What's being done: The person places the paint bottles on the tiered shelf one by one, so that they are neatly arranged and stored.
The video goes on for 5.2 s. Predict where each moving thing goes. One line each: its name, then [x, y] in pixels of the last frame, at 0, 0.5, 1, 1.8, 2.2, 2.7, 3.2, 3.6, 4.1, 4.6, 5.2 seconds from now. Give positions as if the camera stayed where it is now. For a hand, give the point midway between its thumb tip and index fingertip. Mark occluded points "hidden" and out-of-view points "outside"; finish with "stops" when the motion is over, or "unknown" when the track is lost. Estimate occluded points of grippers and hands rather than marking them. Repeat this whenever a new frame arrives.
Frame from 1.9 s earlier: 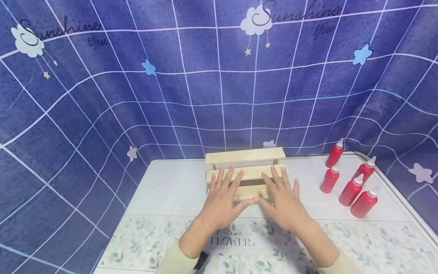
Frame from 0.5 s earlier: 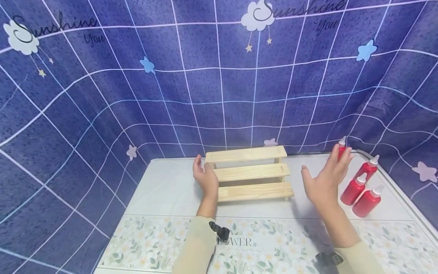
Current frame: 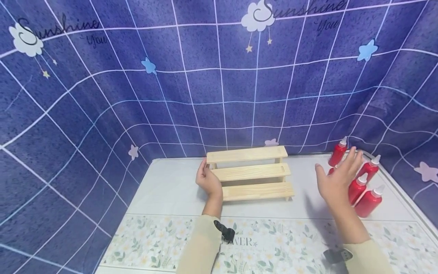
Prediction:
red paint bottle with white nozzle: [332, 172] [332, 172] [334, 174] [322, 176] [311, 175] [303, 174] [290, 173] [284, 170] [278, 166] [275, 163] [273, 161]
right hand: [331, 155] [334, 158] [336, 168] [320, 167] [309, 165] [299, 162] [287, 162] [281, 163] [274, 161] [270, 160] [268, 161]

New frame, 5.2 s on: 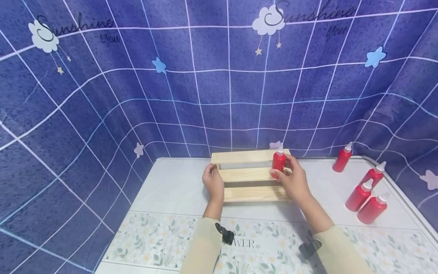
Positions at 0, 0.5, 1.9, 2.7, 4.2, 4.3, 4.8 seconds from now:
right hand: [273, 163] [272, 165] [271, 167] [273, 168] [298, 164] [300, 164] [319, 160]

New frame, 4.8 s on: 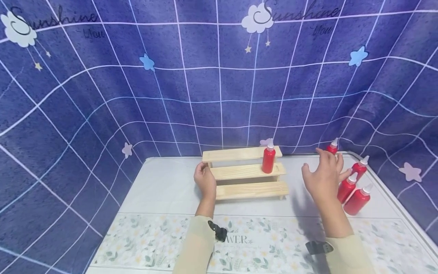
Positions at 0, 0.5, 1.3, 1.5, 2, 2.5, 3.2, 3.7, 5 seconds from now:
red paint bottle with white nozzle: [346, 189] [346, 189] [346, 189] [346, 189] hidden hidden [318, 175] [316, 176] [301, 176]
right hand: [307, 156] [318, 158] [318, 163] [324, 163] [332, 168] unknown

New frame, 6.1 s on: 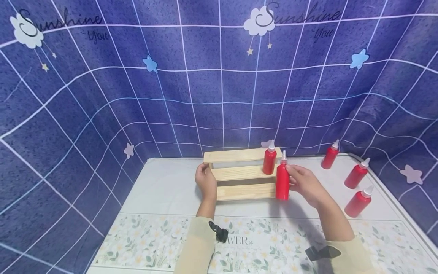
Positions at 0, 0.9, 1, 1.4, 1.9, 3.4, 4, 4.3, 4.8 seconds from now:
red paint bottle with white nozzle: [283, 180] [258, 179] [256, 178] [252, 172] [249, 171] [243, 162] stops
right hand: [278, 168] [254, 170] [252, 169] [250, 164] [247, 164] [241, 158] [243, 161] [243, 163] [244, 168]

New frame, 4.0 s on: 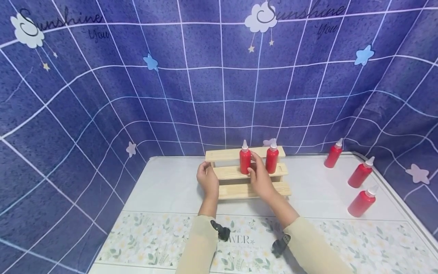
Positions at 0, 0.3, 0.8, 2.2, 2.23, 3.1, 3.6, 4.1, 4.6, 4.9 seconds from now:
red paint bottle with white nozzle: [362, 202] [362, 202] [362, 202] [362, 202] [362, 202] [362, 202] [359, 204] [345, 192] [332, 182] [328, 177]
right hand: [244, 160] [245, 162] [246, 167] [331, 167] [333, 167] [368, 179] [356, 194] unknown

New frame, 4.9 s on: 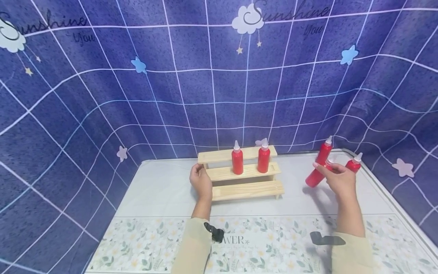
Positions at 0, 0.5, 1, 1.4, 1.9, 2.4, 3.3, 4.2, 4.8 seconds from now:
red paint bottle with white nozzle: [318, 175] [320, 179] [311, 180] [303, 179] [292, 178] [282, 180] [262, 182] [238, 190] [225, 179]
right hand: [317, 165] [312, 159] [303, 162] [300, 160] [289, 161] [272, 165] [251, 176] [228, 183] [220, 177]

